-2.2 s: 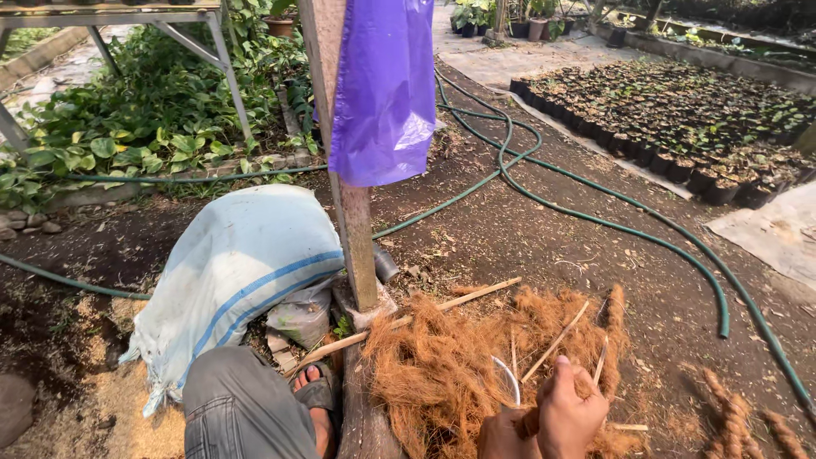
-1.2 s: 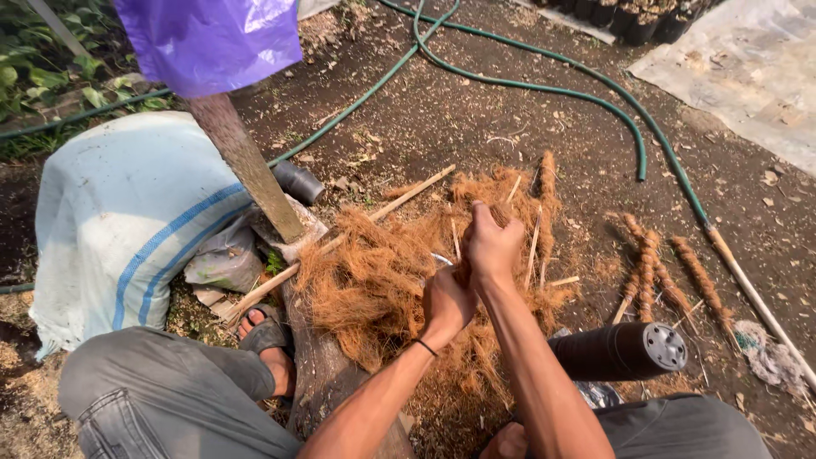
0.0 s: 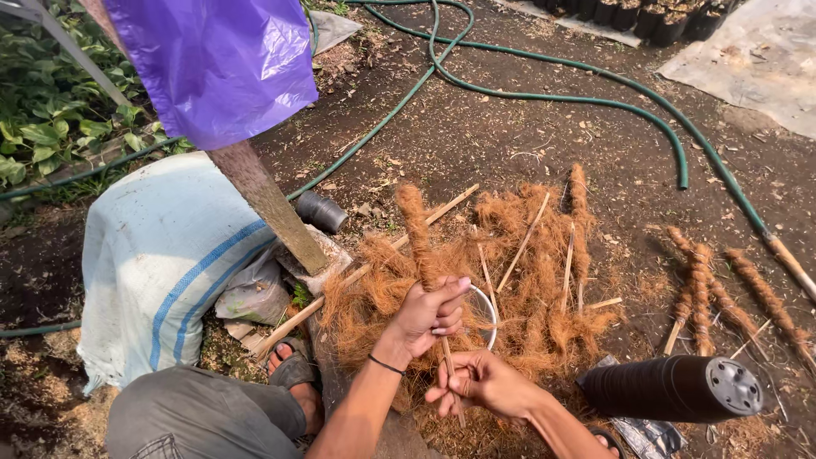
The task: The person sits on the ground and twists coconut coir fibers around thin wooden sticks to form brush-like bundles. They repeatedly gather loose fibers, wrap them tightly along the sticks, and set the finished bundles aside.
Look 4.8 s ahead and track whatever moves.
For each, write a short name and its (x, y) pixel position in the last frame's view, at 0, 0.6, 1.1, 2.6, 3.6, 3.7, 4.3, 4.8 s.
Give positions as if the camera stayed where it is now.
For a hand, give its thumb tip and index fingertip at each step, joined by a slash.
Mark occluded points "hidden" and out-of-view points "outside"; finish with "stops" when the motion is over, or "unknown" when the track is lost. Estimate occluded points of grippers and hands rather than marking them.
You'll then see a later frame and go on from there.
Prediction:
coir-wrapped wooden stick: (423, 261) (456, 274) (437, 256) (559, 205) (562, 211) stops
clump of loose coir fibers: hidden hidden hidden (378, 291) (316, 236) (360, 242) hidden hidden
left hand: (460, 283)/(448, 299) (490, 327)/(465, 334) (482, 280)/(463, 287) (356, 292)/(359, 292) (321, 246)/(308, 242) (348, 255)/(338, 243) (350, 341)/(349, 324) (346, 267)/(338, 261)
right hand: (448, 384)/(439, 386) (450, 386)/(457, 397) (453, 333)/(450, 339) (568, 271)/(555, 269) stops

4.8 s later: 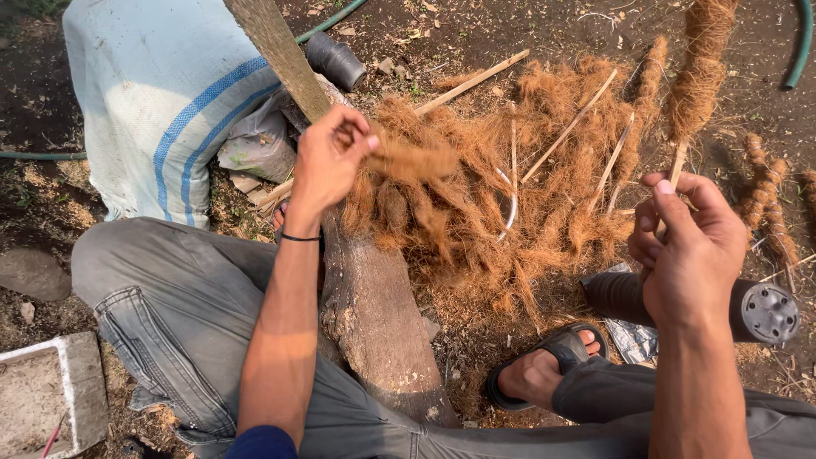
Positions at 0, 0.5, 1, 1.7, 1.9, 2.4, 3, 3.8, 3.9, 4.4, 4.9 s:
coir-wrapped wooden stick: (691, 99) (672, 93) (671, 95) (658, 96) (657, 95) (658, 95) (645, 96) (640, 98) (636, 102) (633, 102) (625, 100)
left hand: (374, 146)/(365, 137) (408, 233)/(409, 199) (386, 185)/(386, 162) (437, 269)/(442, 266) (440, 247)/(444, 249) (417, 149)/(413, 137) (474, 227)/(477, 223) (461, 251)/(482, 237) (469, 228)/(482, 215) (437, 141)/(431, 117) (342, 96)/(328, 83)
right hand: (663, 184)/(652, 182) (647, 182)/(637, 179) (647, 181)/(638, 178) (639, 180)/(630, 179) (637, 180)/(630, 179) (638, 176)/(631, 175) (628, 177)/(622, 174) (621, 181)/(617, 179) (619, 181)/(615, 178) (615, 184)/(613, 179) (605, 186)/(604, 182)

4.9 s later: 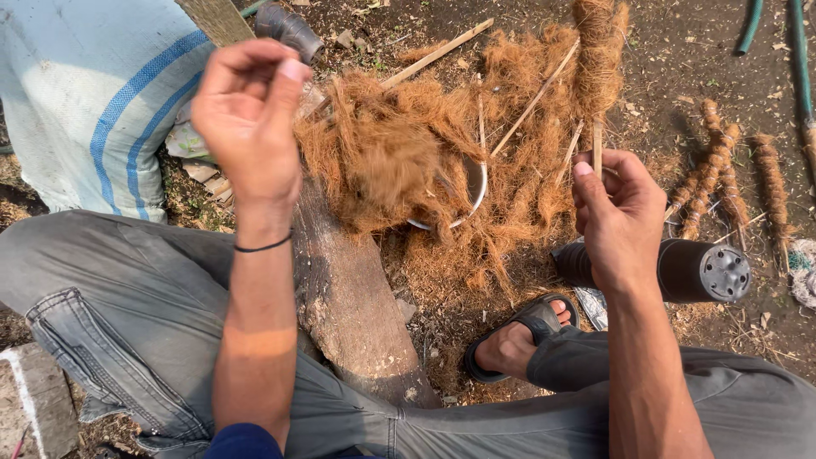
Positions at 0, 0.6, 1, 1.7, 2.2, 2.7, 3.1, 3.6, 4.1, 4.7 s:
coir-wrapped wooden stick: (597, 79) (588, 80) (590, 80) (592, 84) (541, 63) (718, 20) (576, 80) (636, 80) (709, 72) (666, 79)
tuft of coir fibers: hidden hidden (426, 172) (497, 159) (550, 132) (643, 81) (520, 116) (508, 111) (575, 193) (563, 161)
left hand: (303, 74)/(285, 60) (418, 215)/(442, 205) (414, 225)/(419, 228) (440, 136)/(437, 128) (465, 154)/(468, 147) (447, 189)/(451, 189) (491, 195)/(491, 180) (427, 155)/(428, 153) (353, 119)/(352, 116) (497, 218)/(490, 207)
right hand: (579, 167)/(577, 164) (572, 166)/(572, 161) (575, 170)/(576, 166) (575, 172)/(577, 166) (497, 207)/(524, 187) (574, 178)/(616, 173) (520, 199)/(547, 188) (557, 181)/(587, 172) (604, 160)/(635, 163) (556, 169)/(599, 172)

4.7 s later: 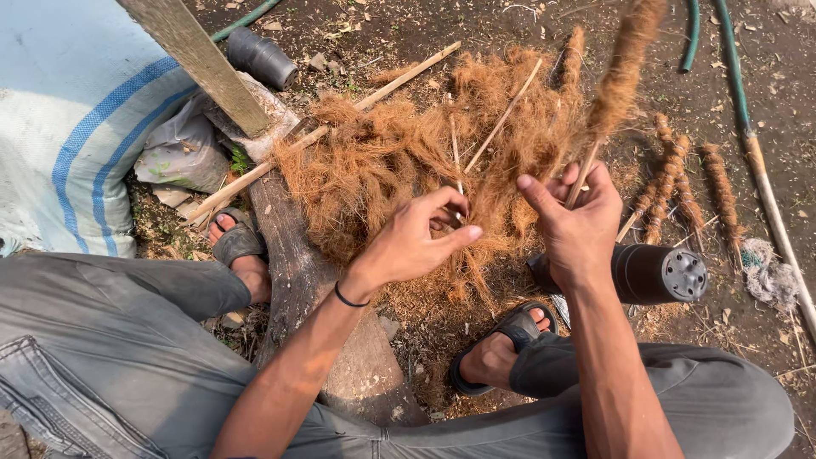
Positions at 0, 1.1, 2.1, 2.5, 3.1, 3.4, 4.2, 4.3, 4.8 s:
coir-wrapped wooden stick: (616, 96) (721, 98) (474, 101) (515, 101) (500, 105) (534, 92) (533, 90) (525, 92) (560, 89)
tuft of coir fibers: (529, 172) (613, 145) (488, 171) (467, 158) (459, 172) (469, 174) (443, 171) (445, 172) (463, 203)
left hand: (471, 229)/(463, 218) (288, 112)/(304, 117) (459, 207)/(456, 195) (439, 188)/(438, 190) (447, 210)/(440, 188) (441, 207)/(442, 197) (418, 173)/(426, 170) (425, 179)/(431, 179) (473, 224)/(469, 217)
right hand: (523, 180)/(563, 182) (620, 156)/(639, 168) (470, 212)/(474, 208) (488, 201)/(494, 200) (474, 212)/(483, 200) (486, 206)/(498, 194) (492, 209)/(502, 195) (491, 209)/(500, 196) (497, 198)/(510, 189)

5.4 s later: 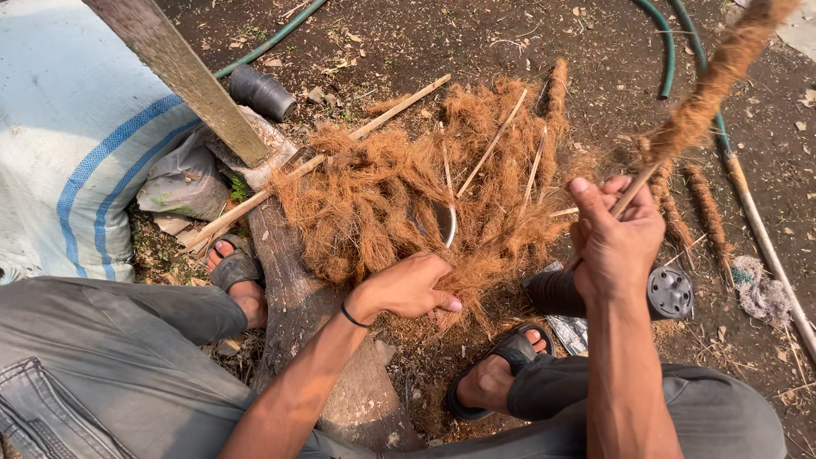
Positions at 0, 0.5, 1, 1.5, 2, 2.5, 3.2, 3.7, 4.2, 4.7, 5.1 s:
coir-wrapped wooden stick: (695, 112) (711, 116) (692, 109) (684, 110) (622, 107) (575, 108) (404, 170) (411, 162) (403, 177) (443, 161) (426, 156)
tuft of coir fibers: (510, 242) (502, 206) (466, 187) (477, 194) (502, 209) (484, 222) (451, 221) (442, 217) (440, 230) (465, 224) (457, 214)
left hand: (458, 307)/(426, 294) (424, 226)/(424, 209) (350, 174)/(350, 165) (290, 171)/(289, 164) (355, 200)/(343, 164) (429, 216)/(431, 190) (438, 229)/(444, 222) (434, 217)/(442, 216) (435, 231)/(432, 232) (453, 238)/(446, 245) (444, 230)/(438, 248)
right hand: (578, 184)/(606, 188) (602, 181)/(627, 186) (585, 187)/(608, 190) (591, 183)/(612, 188) (544, 195)/(565, 197) (557, 193)/(536, 204) (477, 240)/(470, 225) (471, 236)/(458, 218) (458, 242)/(458, 234) (474, 220)/(474, 231) (465, 231)/(463, 220)

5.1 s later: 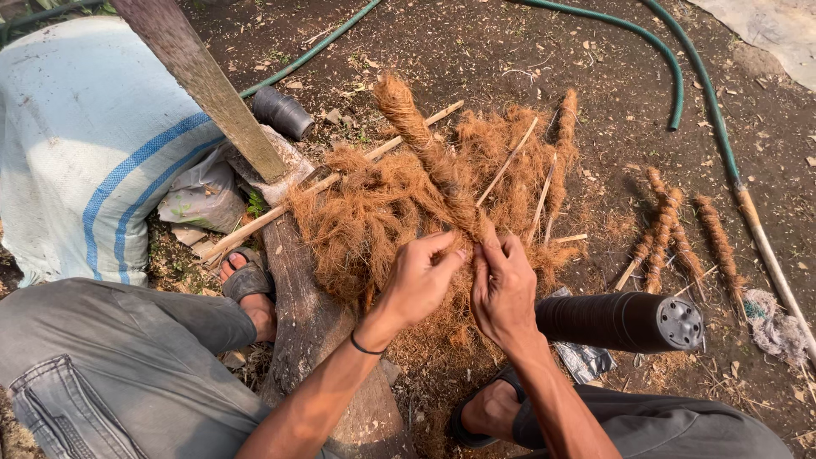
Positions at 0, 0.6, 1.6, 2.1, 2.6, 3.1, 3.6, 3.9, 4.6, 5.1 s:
coir-wrapped wooden stick: (444, 179) (411, 182) (400, 174) (381, 187) (385, 197) (380, 194) (384, 191) (383, 200) (522, 316) (512, 282)
left hand: (459, 249)/(452, 266) (440, 238)/(442, 231) (417, 218)/(436, 204) (406, 211)/(418, 209) (421, 222)/(409, 236) (417, 214)/(406, 234) (423, 235)/(407, 246) (432, 223)/(420, 235) (507, 383)/(482, 370) (496, 308)/(483, 291)
right hand: (480, 251)/(477, 240) (467, 263)/(459, 277) (453, 271)/(438, 266) (441, 279)/(442, 270) (419, 322)/(395, 329) (407, 311)/(402, 322) (425, 290)/(428, 327) (426, 282)/(431, 314) (590, 270)/(530, 264) (547, 219)/(544, 241)

